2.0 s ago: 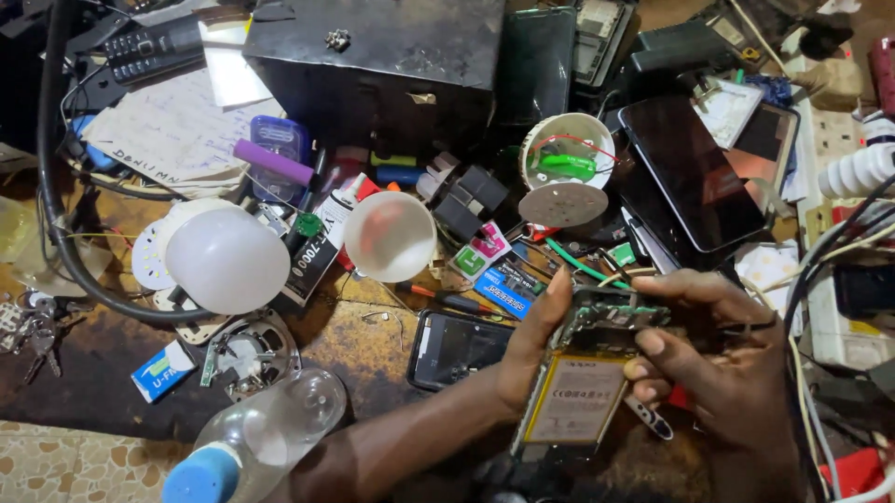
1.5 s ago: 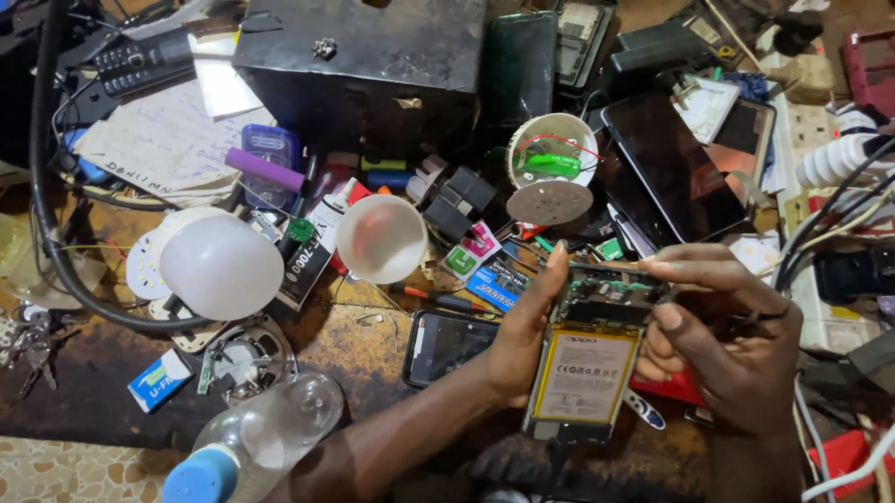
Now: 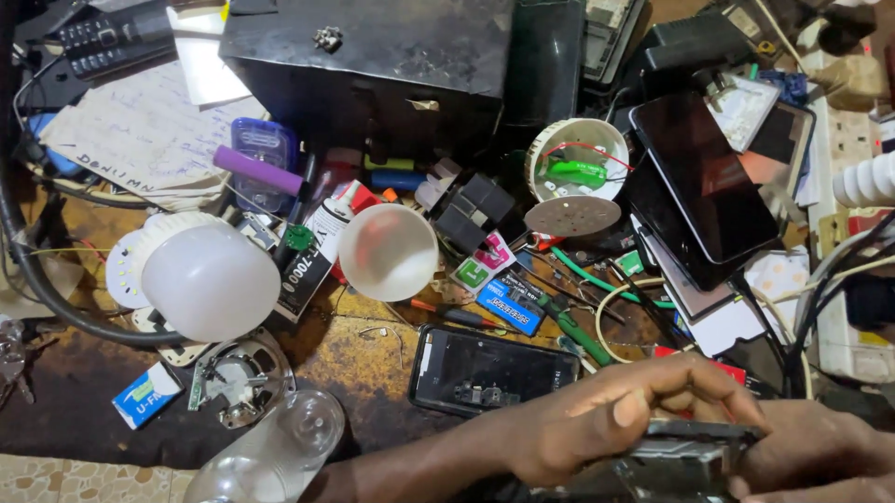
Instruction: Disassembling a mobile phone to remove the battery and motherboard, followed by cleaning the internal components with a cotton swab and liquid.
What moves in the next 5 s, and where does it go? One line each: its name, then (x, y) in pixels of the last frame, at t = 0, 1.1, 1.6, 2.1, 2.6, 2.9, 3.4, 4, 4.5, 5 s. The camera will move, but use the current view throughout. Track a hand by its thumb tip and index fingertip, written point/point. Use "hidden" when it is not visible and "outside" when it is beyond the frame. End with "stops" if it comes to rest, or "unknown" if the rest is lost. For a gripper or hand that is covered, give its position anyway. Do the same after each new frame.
opened Oppo phone with yellow-edged battery: (678, 464) (622, 420) (578, 376) (575, 378) (554, 322) (543, 314) (565, 344) (603, 402) (598, 385) (608, 405)
phone motherboard: (685, 454) (659, 344) (599, 294) (605, 293) (538, 245) (520, 246) (567, 259) (620, 311) (618, 321) (748, 292)
black charging cable: hidden outside outside (557, 499) (586, 444) hidden hidden hidden hidden hidden
left hand: (635, 399)/(755, 417) (624, 320)/(675, 324) (561, 249)/(620, 279) (580, 251)/(608, 288) (486, 223)/(577, 251) (461, 219)/(565, 243) (511, 225)/(613, 278) (575, 264)/(684, 312) (583, 264)/(657, 291) (584, 278)/(686, 323)
right hand: (752, 422)/(732, 414) (675, 398)/(674, 371) (628, 348)/(614, 324) (631, 335)/(618, 322) (578, 415)/(591, 406) (674, 396)/(679, 398) (698, 168)/(713, 148) (671, 341)/(659, 292) (668, 330)/(674, 309) (781, 274)/(771, 255)

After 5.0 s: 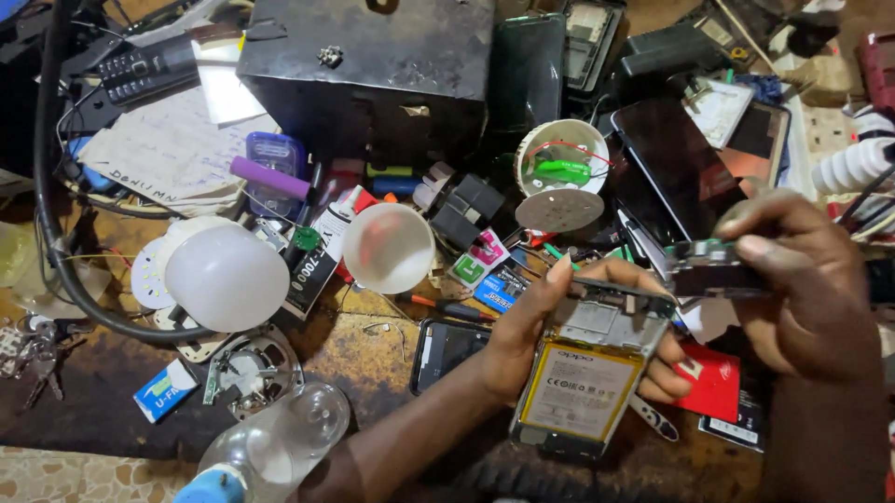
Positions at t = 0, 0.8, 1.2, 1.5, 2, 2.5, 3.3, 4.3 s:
opened Oppo phone with yellow-edged battery: (587, 374) (583, 354) (586, 356) (587, 361) (597, 373) (610, 367) (600, 381) (587, 358)
left hand: (559, 260)/(654, 295) (548, 265)/(629, 280) (552, 263)/(630, 280) (552, 270)/(632, 286) (563, 316)/(645, 330) (607, 331)/(636, 333) (586, 313)/(619, 343) (550, 256)/(604, 292)
right hand: (743, 250)/(734, 234) (698, 317)/(678, 292) (656, 356)/(628, 343) (657, 372)/(644, 349) (690, 398)/(707, 331) (637, 364)/(660, 334) (669, 378)/(648, 358) (657, 337)/(623, 303)

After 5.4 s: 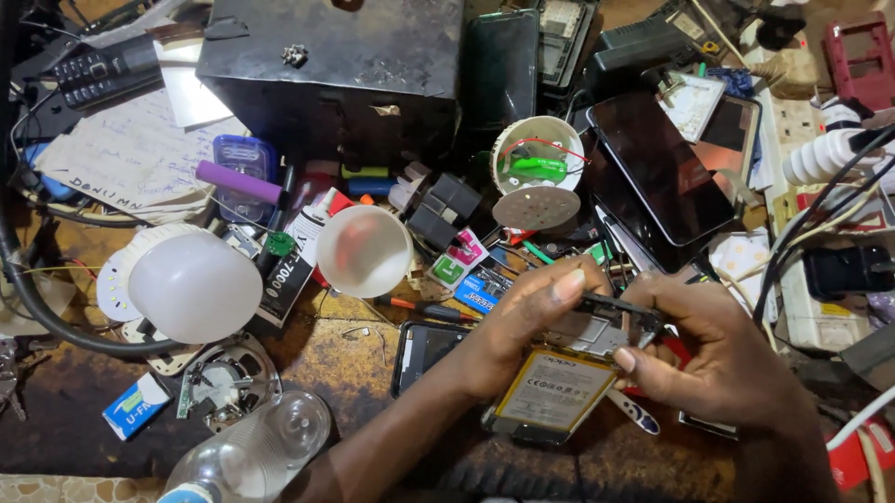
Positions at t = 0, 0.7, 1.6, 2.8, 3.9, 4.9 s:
opened Oppo phone with yellow-edged battery: (571, 370) (566, 368) (524, 261) (590, 323) (607, 348) (636, 424)
phone motherboard: hidden hidden hidden (726, 240) (799, 365) (775, 347)
left hand: (577, 280)/(590, 318) (576, 263)/(589, 313) (455, 211)/(571, 223) (614, 318)/(629, 331) (630, 361)/(655, 349) (602, 403)/(662, 366)
right hand: (619, 349)/(628, 340) (608, 344)/(625, 334) (612, 290)/(615, 281) (761, 268)/(760, 248) (811, 398)/(759, 342) (722, 378)/(732, 345)

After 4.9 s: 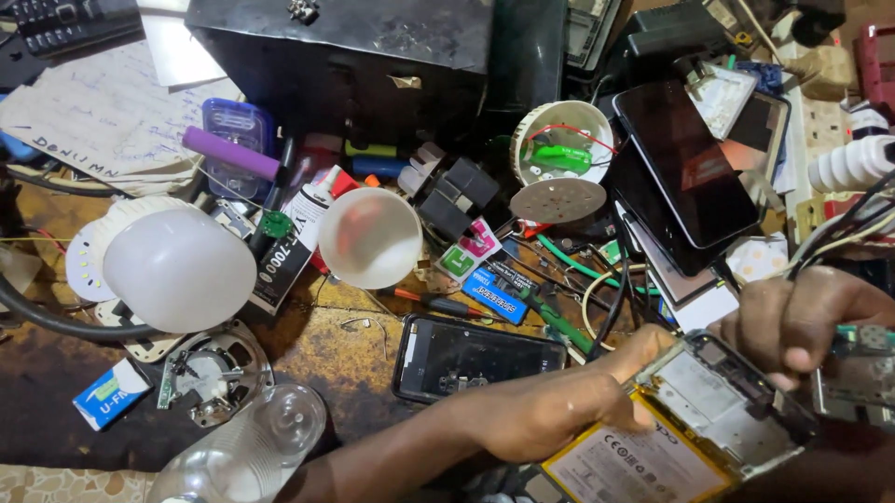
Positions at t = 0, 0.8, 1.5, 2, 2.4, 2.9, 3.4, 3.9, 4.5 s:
opened Oppo phone with yellow-edged battery: (671, 440) (670, 430) (525, 438) (620, 420) (551, 333) outside outside outside outside
phone motherboard: (856, 374) (638, 288) (612, 302) stops
left hand: (638, 418)/(698, 378) (624, 409)/(681, 360) (522, 426)/(557, 355) (637, 428)/(669, 346) (554, 338)/(591, 285) outside/(569, 490) outside outside/(447, 495) outside
right hand: (799, 407)/(803, 368) (652, 322)/(629, 286) (664, 294)/(652, 293) (627, 283)/(611, 256) (678, 230)/(681, 233) (663, 248)/(664, 251) (619, 365)/(608, 332) (596, 449)/(596, 430) (549, 499)/(534, 460)

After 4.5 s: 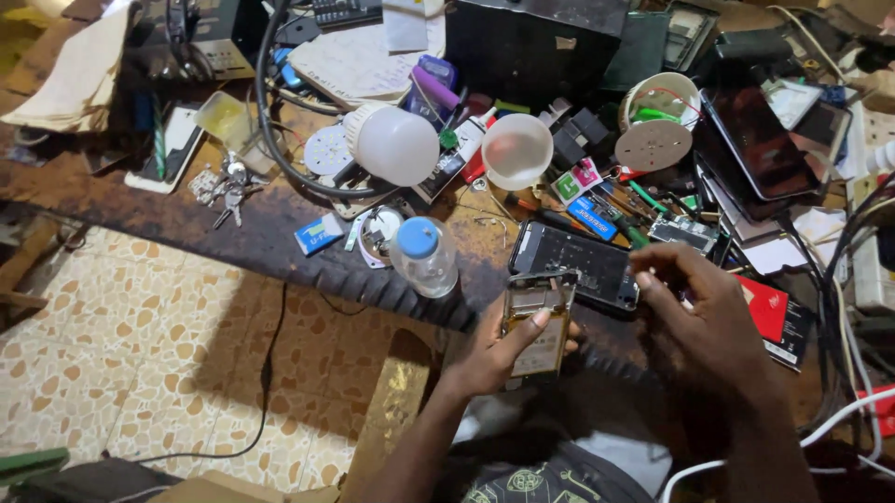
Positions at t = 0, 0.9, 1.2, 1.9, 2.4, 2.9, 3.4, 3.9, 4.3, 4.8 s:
opened Oppo phone with yellow-edged battery: (537, 331) (538, 438) (566, 451) (581, 451) (587, 452) (581, 442) (582, 438) (575, 436) stops
clear plastic bottle with blue cap: (425, 257) (590, 264) (686, 354) (706, 369) (699, 364) (688, 364) (688, 354) (677, 246) (477, 215) (470, 220)
left hand: (545, 318)/(561, 305) (521, 389)/(580, 407) (556, 415)/(596, 391) (573, 399)/(596, 373) (574, 405)/(615, 389) (571, 400)/(613, 382) (569, 398)/(604, 378) (546, 398)/(585, 378) (550, 410)/(556, 417) (542, 400)/(569, 387)
right hand: (639, 280)/(629, 262) (567, 304)/(569, 211) (677, 378)/(663, 300) (696, 381)/(664, 336) (700, 381)/(664, 321) (697, 388)/(661, 321) (691, 394)/(659, 310) (735, 197)/(696, 174) (459, 259)/(467, 185) (474, 270)/(477, 193)

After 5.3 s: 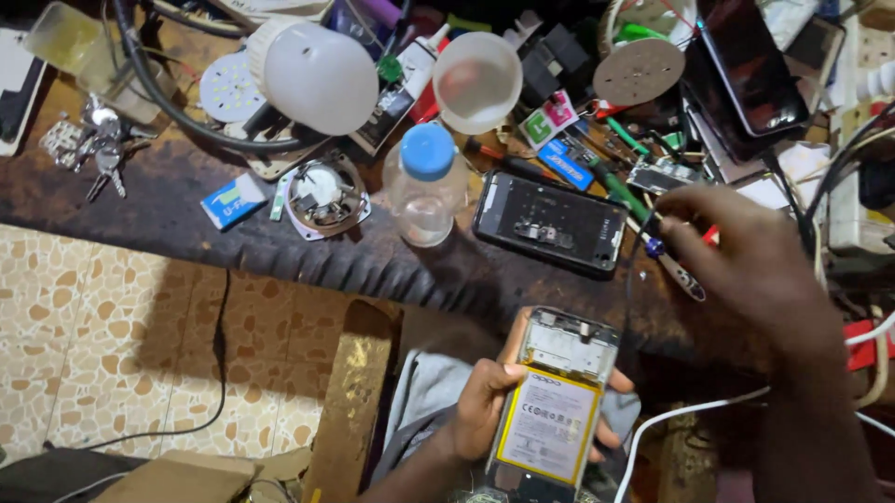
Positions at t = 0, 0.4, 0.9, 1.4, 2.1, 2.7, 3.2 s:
opened Oppo phone with yellow-edged battery: (554, 405) (555, 402) (553, 389) (561, 388) (558, 373) (562, 378) (660, 420)
white and blue toothbrush: (667, 263) (688, 283) (641, 231) (750, 207) hidden hidden (709, 368)
left hand: (524, 371)/(610, 361) (540, 371)/(608, 340) (528, 350)/(565, 289) (544, 348)/(589, 311) (553, 351)/(547, 287) (561, 361)/(584, 303) (628, 436)/(686, 368)
right hand: (667, 226)/(661, 211) (631, 198)/(633, 189) (639, 239)/(666, 244) (807, 185)/(787, 171) (597, 365)/(561, 312) (622, 362)/(591, 303) (694, 428)/(705, 340)

